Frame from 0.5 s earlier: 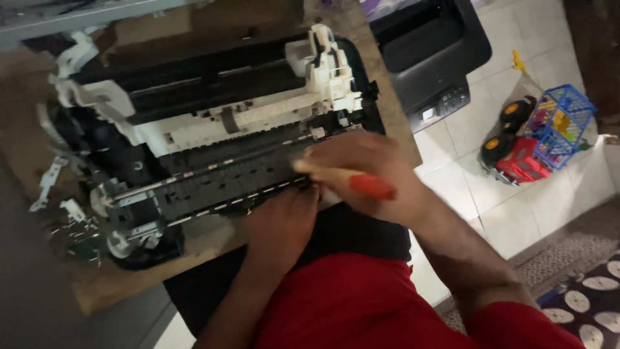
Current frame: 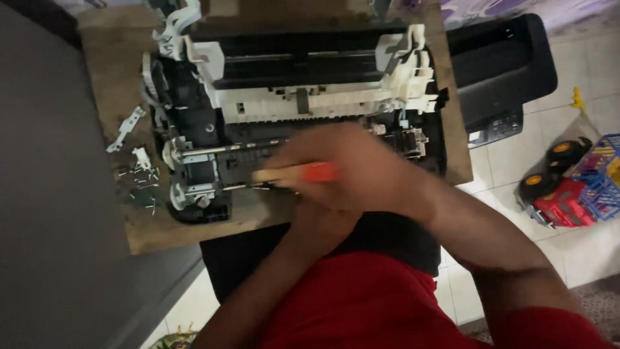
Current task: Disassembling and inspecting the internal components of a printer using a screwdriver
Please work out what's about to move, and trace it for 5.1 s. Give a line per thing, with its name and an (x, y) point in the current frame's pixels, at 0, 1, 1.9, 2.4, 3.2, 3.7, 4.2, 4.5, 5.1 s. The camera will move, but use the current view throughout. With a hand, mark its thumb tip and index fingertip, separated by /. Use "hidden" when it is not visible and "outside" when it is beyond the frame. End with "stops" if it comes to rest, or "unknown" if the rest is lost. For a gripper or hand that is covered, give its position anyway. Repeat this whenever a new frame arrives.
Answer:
wooden paintbrush with red-tipped handle: (289, 174) (368, 140) (432, 177) (255, 155) (106, 55) (116, 60) stops
left hand: (349, 201)/(361, 188) (352, 208)/(353, 216) (326, 224)/(306, 192) (201, 223)/(195, 206) (94, 90)/(93, 109) (148, 235)/(161, 244) (172, 245)/(175, 268) (166, 237)/(172, 253) (165, 232)/(167, 234)
right hand: (285, 182)/(269, 168) (358, 153)/(356, 134) (387, 192)/(390, 170) (348, 211)/(344, 141) (481, 139)/(482, 129) (477, 128)/(481, 108) (484, 109)/(450, 106) stops

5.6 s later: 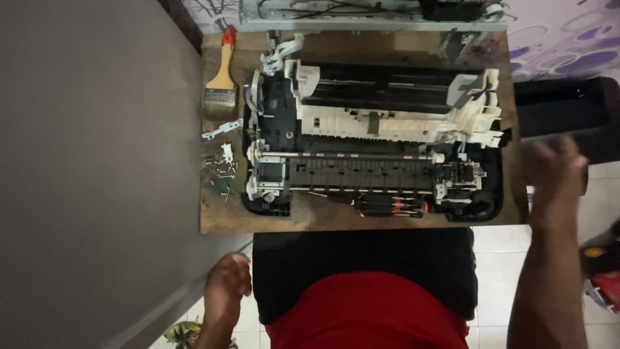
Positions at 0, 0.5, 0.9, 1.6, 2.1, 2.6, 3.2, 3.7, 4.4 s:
left hand: (236, 268)/(249, 262) (321, 272)/(338, 269) (407, 265)/(416, 225) (326, 267)/(333, 265) (405, 266)/(402, 270) (409, 269)/(399, 272) (421, 253)/(420, 251) (436, 244)/(434, 243) (417, 238)/(424, 232)

